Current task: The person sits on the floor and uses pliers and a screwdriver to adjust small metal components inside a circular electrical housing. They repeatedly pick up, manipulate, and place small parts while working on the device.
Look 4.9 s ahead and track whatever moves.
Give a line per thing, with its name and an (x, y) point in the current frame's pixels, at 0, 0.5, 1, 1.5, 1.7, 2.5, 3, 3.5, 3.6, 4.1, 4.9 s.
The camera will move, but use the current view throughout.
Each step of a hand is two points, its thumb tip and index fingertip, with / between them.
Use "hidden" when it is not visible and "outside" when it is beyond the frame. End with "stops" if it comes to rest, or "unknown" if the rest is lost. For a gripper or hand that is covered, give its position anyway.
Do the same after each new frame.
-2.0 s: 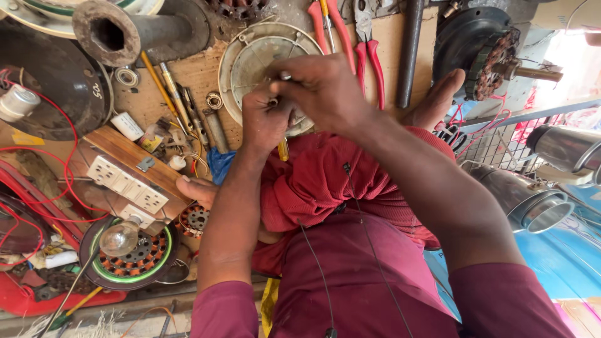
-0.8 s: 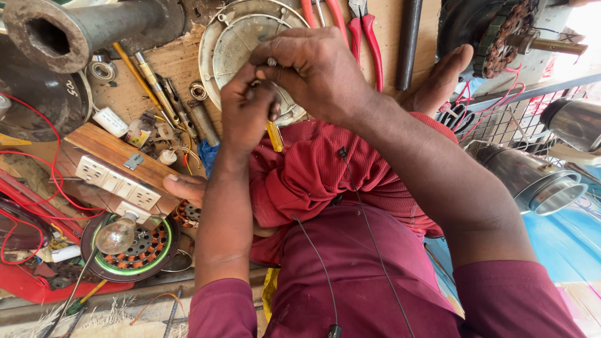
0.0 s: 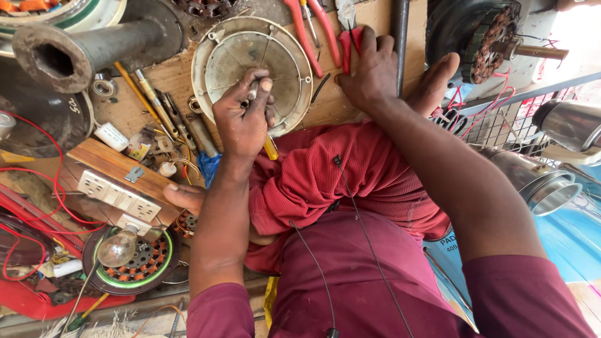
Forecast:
red-handled combination pliers: (350, 33) (363, 56) (395, 96) (305, 68) (246, 40) (269, 50) (274, 56) (272, 55) (271, 55) (265, 55) (366, 62)
yellow-handled screwdriver: (269, 146) (265, 152) (263, 159) stops
short steel punch rod: (252, 94) (262, 84) (258, 96) (258, 83) (249, 90) (262, 89) (264, 83) (262, 81) (262, 81) (255, 87) (260, 83)
round cream fan housing with shaft: (252, 77) (238, 77) (229, 85) (246, 79) (250, 82) (250, 84) (245, 87) (243, 88) (243, 88) (243, 91) (238, 85)
left hand: (269, 85)/(267, 72) (269, 85)/(269, 71) (268, 86)/(266, 73) (279, 91)/(281, 83) (275, 92)/(277, 97) (258, 89)/(253, 61) (258, 90)/(257, 64) (261, 90)/(261, 64) (261, 90)/(261, 64) (265, 94)/(265, 66) (266, 86)/(267, 70)
right hand: (345, 80)/(366, 33) (377, 129)/(375, 54) (373, 135)/(374, 102) (296, 136)/(269, 85) (250, 110)/(233, 87) (257, 102)/(252, 81) (258, 98)/(255, 84) (253, 96)/(253, 83) (254, 97)/(252, 83) (255, 104)/(248, 90) (352, 150)/(341, 92)

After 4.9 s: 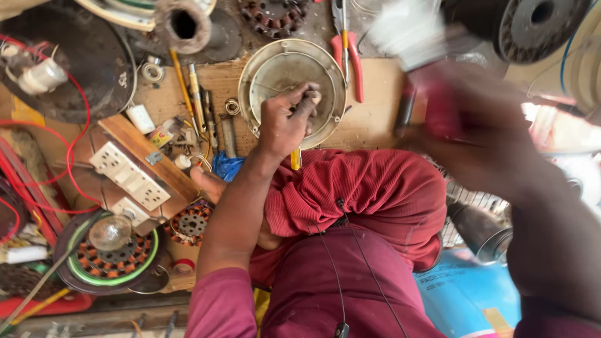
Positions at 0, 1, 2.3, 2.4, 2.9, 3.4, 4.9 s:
red-handled combination pliers: (430, 80) (306, 53) (332, 55) (333, 56) (335, 56) (382, 70) (393, 74)
short steel punch rod: (311, 95) (284, 92) (308, 89) (308, 89) (309, 89) (315, 87) (292, 59)
round cream fan housing with shaft: (292, 93) (302, 86) (307, 93) (307, 94) (306, 92) (295, 86) (300, 82)
left hand: (316, 98)/(319, 85) (311, 103)/(313, 104) (317, 102)/(317, 113) (318, 102)/(318, 113) (317, 101)/(319, 108) (319, 96)/(322, 87) (312, 92)/(314, 94)
right hand: (409, 143)/(422, 90) (314, 115)/(303, 78) (323, 100)/(325, 86) (324, 101)/(325, 86) (326, 101)/(327, 88) (408, 130)/(401, 70) (315, 87)/(320, 49)

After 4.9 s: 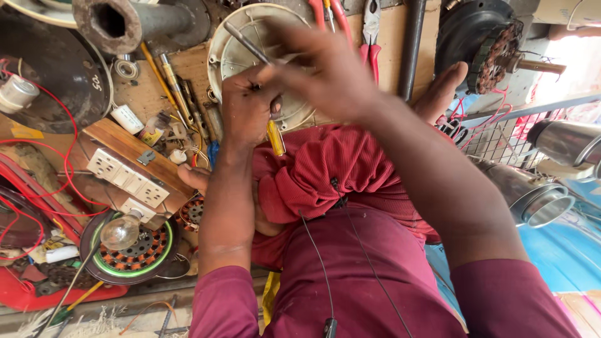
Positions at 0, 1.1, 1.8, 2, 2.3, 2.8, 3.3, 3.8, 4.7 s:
red-handled combination pliers: (370, 47) (370, 47) (370, 47) (370, 47) (370, 47) (370, 47) (370, 47) (363, 49) (343, 51)
short steel punch rod: (247, 44) (310, 61) (301, 64) (301, 65) (300, 65) (301, 66) (296, 67) (287, 73) (279, 72)
left hand: (280, 76)/(284, 77) (272, 99)/(233, 61) (274, 96)/(247, 58) (277, 94)/(260, 59) (278, 91)/(271, 60) (279, 90)/(274, 61) (294, 74)/(299, 63) (296, 76)/(300, 68) (292, 78)/(294, 71)
right hand: (278, 72)/(277, 26) (304, 68)/(303, 55) (293, 73)/(290, 61) (291, 75)/(289, 63) (290, 75)/(287, 63) (291, 77)/(289, 64) (290, 81)/(284, 59) (345, 100)/(378, 43) (324, 86)/(326, 52)

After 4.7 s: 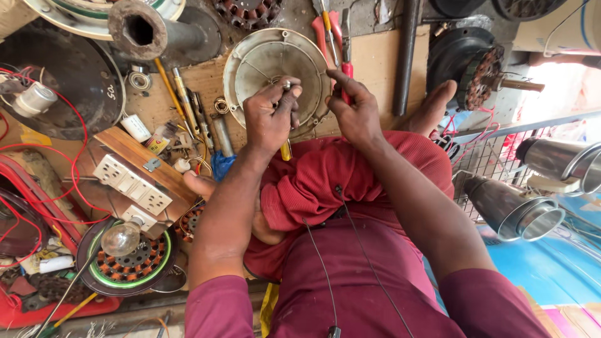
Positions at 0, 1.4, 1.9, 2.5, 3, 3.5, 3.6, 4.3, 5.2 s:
red-handled combination pliers: (347, 68) (326, 56) (324, 54) (325, 55) (323, 52) (343, 57) (357, 66) (399, 46) (364, 52)
yellow-handled screwdriver: (285, 150) (288, 136) (286, 136) (286, 137) (282, 146) (277, 145) stops
short steel punch rod: (286, 85) (375, 56) (369, 56) (366, 58) (355, 69) (304, 84) (303, 86) (258, 79) (265, 85)
left hand: (299, 91)/(301, 84) (284, 95)/(294, 63) (282, 94)/(292, 64) (282, 96)/(292, 65) (305, 94)/(308, 71) (300, 88)/(307, 78) (301, 87)/(306, 77) (288, 76)/(287, 57) (296, 89)/(294, 81)
right hand: (328, 100)/(330, 69) (303, 90)/(307, 83) (303, 91)/(303, 82) (307, 94)/(306, 83) (310, 101)/(308, 87) (344, 117)/(360, 38) (360, 129)/(370, 52) (388, 121)/(422, 36) (304, 102)/(303, 54)

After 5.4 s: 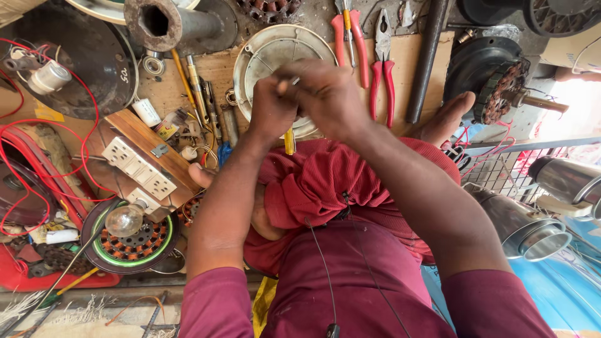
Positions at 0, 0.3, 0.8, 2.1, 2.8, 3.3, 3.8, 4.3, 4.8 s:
yellow-handled screwdriver: (289, 141) (296, 126) (310, 105) (291, 134) (294, 127) (288, 121) (286, 123) stops
short steel punch rod: (293, 82) (390, 109) (385, 98) (387, 24) stops
slim orange-handled screwdriver: (347, 26) (347, 26) (347, 26) (313, 73) (382, 38) (340, 43) (325, 46) stops
round cream fan housing with shaft: (286, 80) (287, 74) (285, 76) (283, 67) stops
left hand: (309, 82)/(310, 82) (299, 91)/(290, 42) (294, 83)/(251, 46) (297, 87)/(292, 61) (290, 103)/(265, 75) (285, 95)/(267, 63) (284, 95)/(259, 61) (286, 94)/(259, 59) (287, 97)/(264, 58)
right hand: (287, 87)/(279, 68) (400, 18)/(392, 17) (372, 43)/(377, 34) (323, 74)/(313, 58) (378, 43)/(373, 32) (331, 58)/(331, 50) (314, 60)/(316, 52) (311, 59)/(313, 53) (309, 62)/(312, 55)

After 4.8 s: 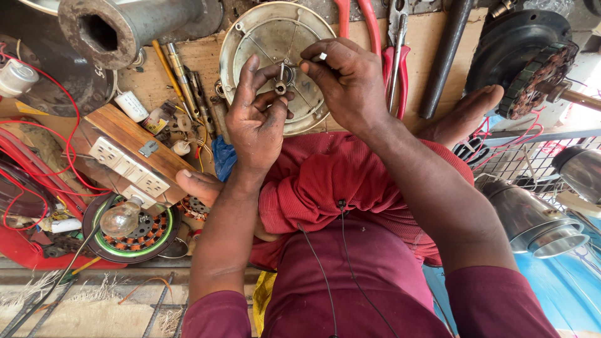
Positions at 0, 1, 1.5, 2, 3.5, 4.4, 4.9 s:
yellow-handled screwdriver: (282, 137) (285, 139) (292, 135) (286, 147) stops
slim orange-handled screwdriver: (315, 59) (359, 86) (357, 76) (319, 56) (291, 76) hidden hidden
left hand: (281, 102)/(251, 57) (282, 95)/(255, 56) (291, 87)/(282, 55) (308, 82)/(303, 50) (304, 83)/(304, 94) (303, 83)/(304, 96) (299, 83)/(293, 94)
right hand: (304, 65)/(308, 57) (360, 79)/(355, 58) (351, 92)/(355, 46) (312, 70)/(312, 57) (295, 88)/(298, 82) (297, 89)/(302, 93) (284, 84)/(294, 86)

